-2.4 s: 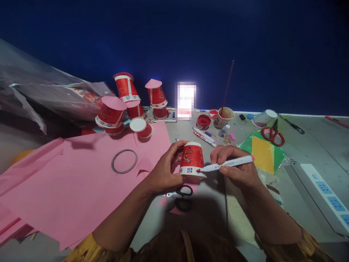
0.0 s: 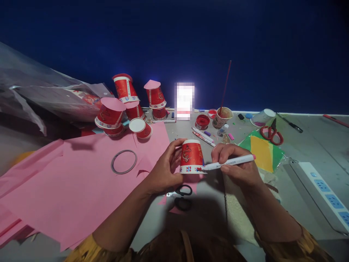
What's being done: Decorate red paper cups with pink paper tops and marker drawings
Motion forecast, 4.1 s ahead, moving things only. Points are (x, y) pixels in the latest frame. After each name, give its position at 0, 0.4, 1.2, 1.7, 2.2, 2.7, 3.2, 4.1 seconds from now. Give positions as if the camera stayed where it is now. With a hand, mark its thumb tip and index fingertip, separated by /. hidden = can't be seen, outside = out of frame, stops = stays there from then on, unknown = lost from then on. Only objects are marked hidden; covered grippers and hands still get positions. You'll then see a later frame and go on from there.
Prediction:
red paper cup with decorated white rim: (192, 157) (192, 157) (192, 158) (192, 159) (193, 158) (198, 157) (197, 157) (164, 133)
white marker with pink end: (228, 162) (228, 162) (228, 162) (227, 163) (230, 161) (229, 144) (211, 148) (220, 140)
left hand: (197, 180)/(189, 142) (197, 180)/(187, 143) (196, 180)/(188, 143) (198, 183)/(190, 145) (198, 181)/(189, 144) (198, 181)/(188, 140) (194, 181)/(187, 137) (167, 150)/(160, 125)
right hand: (220, 169)/(221, 166) (219, 168)/(220, 165) (220, 169)/(222, 164) (219, 169)/(220, 166) (221, 166)/(222, 163) (224, 154)/(220, 134) (198, 181)/(202, 138) (212, 152)/(214, 129)

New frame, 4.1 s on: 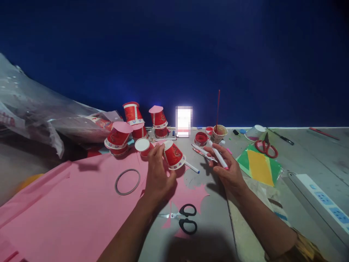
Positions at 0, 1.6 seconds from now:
red paper cup with decorated white rim: (174, 155) (162, 159)
white marker with pink end: (219, 156) (222, 120)
left hand: (171, 168)/(165, 145) (228, 245)/(233, 235)
right hand: (213, 168)/(212, 147) (228, 119)/(218, 114)

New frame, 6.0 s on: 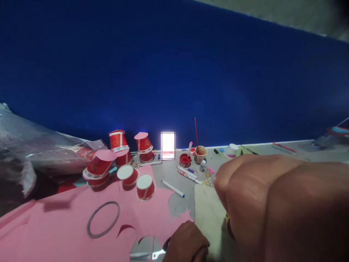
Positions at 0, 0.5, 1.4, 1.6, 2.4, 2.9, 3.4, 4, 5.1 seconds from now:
red paper cup with decorated white rim: (146, 187) (146, 187) (147, 185) (151, 185) (160, 195) (168, 187) (162, 191) (171, 196) (170, 207)
white marker with blue end: (173, 189) (173, 189) (173, 189) (172, 185) (179, 208) (181, 204) (178, 181) (175, 186) (179, 199)

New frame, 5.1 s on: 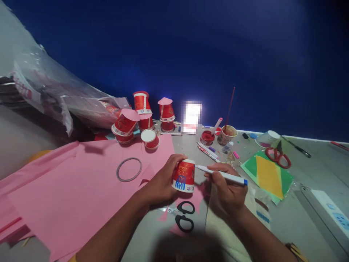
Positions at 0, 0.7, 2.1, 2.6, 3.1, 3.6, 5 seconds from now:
left hand: (188, 191)/(188, 160) (192, 192)/(192, 162) (192, 194)/(193, 164) (192, 194)/(193, 163) (192, 193)/(193, 164) (192, 194)/(194, 164) (192, 194)/(192, 162)
right hand: (211, 171)/(207, 170) (204, 175)/(202, 176) (206, 175)/(204, 177) (206, 175)/(205, 177) (207, 176)/(205, 181) (207, 176)/(205, 178) (208, 176)/(206, 178)

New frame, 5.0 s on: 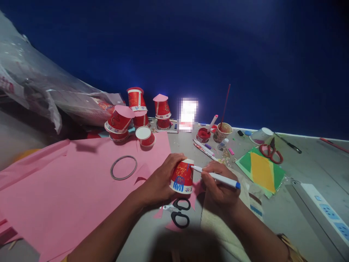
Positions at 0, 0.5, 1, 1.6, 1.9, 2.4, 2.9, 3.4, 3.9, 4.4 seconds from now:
white marker with blue end: (216, 176) (216, 176) (220, 175) (221, 175) (220, 178) (218, 183) (215, 182) (218, 180) stops
left hand: (187, 190)/(188, 159) (188, 193)/(187, 159) (188, 197)/(187, 159) (188, 201)/(188, 160) (188, 199)/(188, 160) (188, 196)/(186, 158) (190, 194)/(187, 158) (192, 198)/(186, 158) stops
right hand: (203, 173)/(201, 175) (204, 171)/(201, 174) (209, 170)/(206, 175) (209, 170)/(207, 175) (207, 173)/(206, 178) (204, 179)/(203, 183) (202, 176)/(199, 182) (207, 173)/(204, 181) (208, 172)/(206, 178) (208, 173)/(206, 180)

